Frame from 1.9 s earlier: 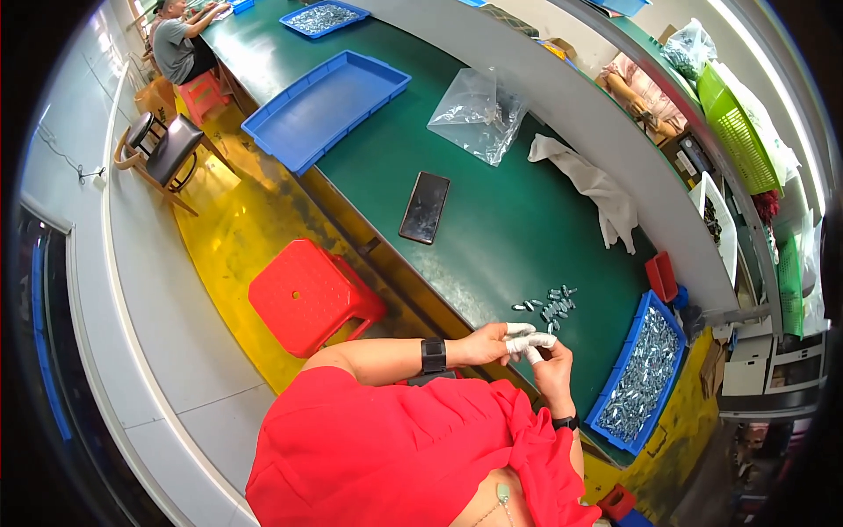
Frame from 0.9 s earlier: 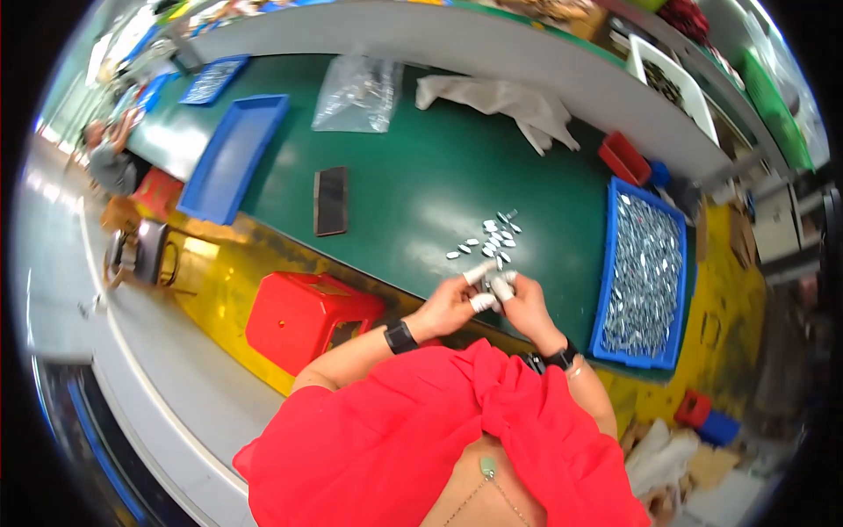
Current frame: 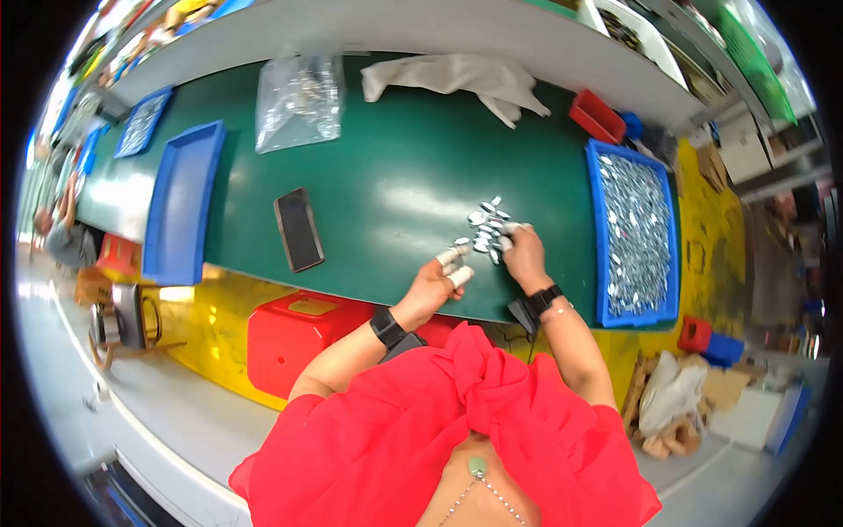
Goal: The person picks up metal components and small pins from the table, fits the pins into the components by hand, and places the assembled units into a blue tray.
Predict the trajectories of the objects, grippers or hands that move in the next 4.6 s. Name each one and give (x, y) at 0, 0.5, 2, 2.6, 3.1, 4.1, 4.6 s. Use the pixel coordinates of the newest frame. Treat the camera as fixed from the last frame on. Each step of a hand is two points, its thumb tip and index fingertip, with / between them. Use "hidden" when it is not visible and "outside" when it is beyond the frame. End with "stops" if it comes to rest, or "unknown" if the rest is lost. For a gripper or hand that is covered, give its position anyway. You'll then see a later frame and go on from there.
small silver metal component: hidden hidden (528, 284) (494, 281) (503, 283) (534, 289) (618, 259)
left hand: (467, 270)/(469, 253) (509, 285)/(504, 269) (526, 295)/(522, 267) (500, 299)/(500, 257) (504, 302)/(514, 262) (537, 298)/(539, 276) (446, 259)/(448, 244)
right hand: (509, 239)/(510, 232) (517, 253)/(514, 241) (531, 288)/(528, 281) (506, 278)/(507, 287) (515, 280)/(516, 305) (539, 288)/(538, 292) (608, 259)/(611, 252)

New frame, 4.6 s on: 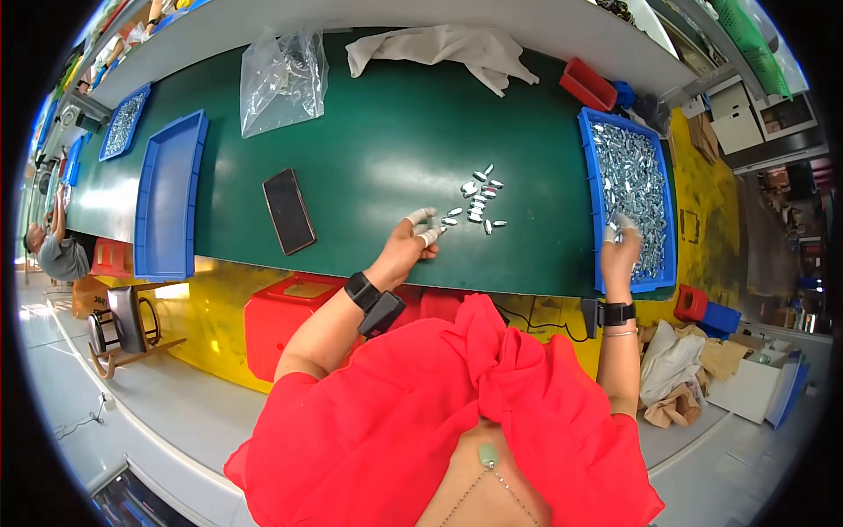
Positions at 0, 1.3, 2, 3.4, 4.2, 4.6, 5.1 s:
small silver metal component: (436, 227) (497, 257) (463, 267) (478, 247) (530, 260) (553, 269) (617, 230)
left hand: (438, 230)/(440, 215) (487, 248)/(500, 244) (480, 272)/(490, 240) (487, 258)/(491, 216) (522, 267)/(521, 227) (533, 273)/(538, 255) (463, 236)/(466, 227)
right hand: (604, 224)/(606, 217) (499, 251)/(500, 241) (481, 257)/(483, 255) (491, 236)/(489, 233) (527, 247)/(529, 251) (540, 264)/(542, 260) (610, 235)/(615, 229)

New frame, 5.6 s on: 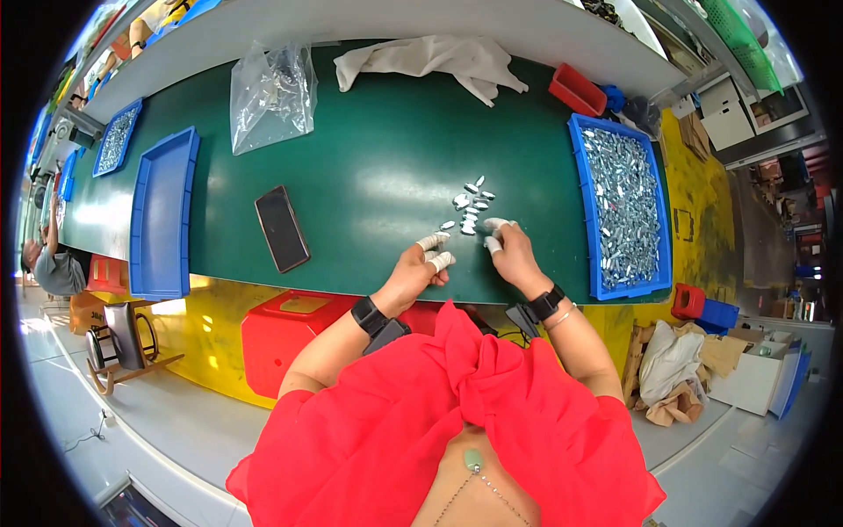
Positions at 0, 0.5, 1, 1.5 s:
small silver metal component: (482, 231) (522, 237) (496, 249) (489, 256)
left hand: (448, 256)/(449, 241) (489, 268)/(481, 252) (487, 252)/(496, 251) (494, 262)/(497, 230)
right hand: (484, 242)/(485, 229) (517, 243)/(511, 230) (500, 252)/(495, 236) (499, 256)/(499, 251)

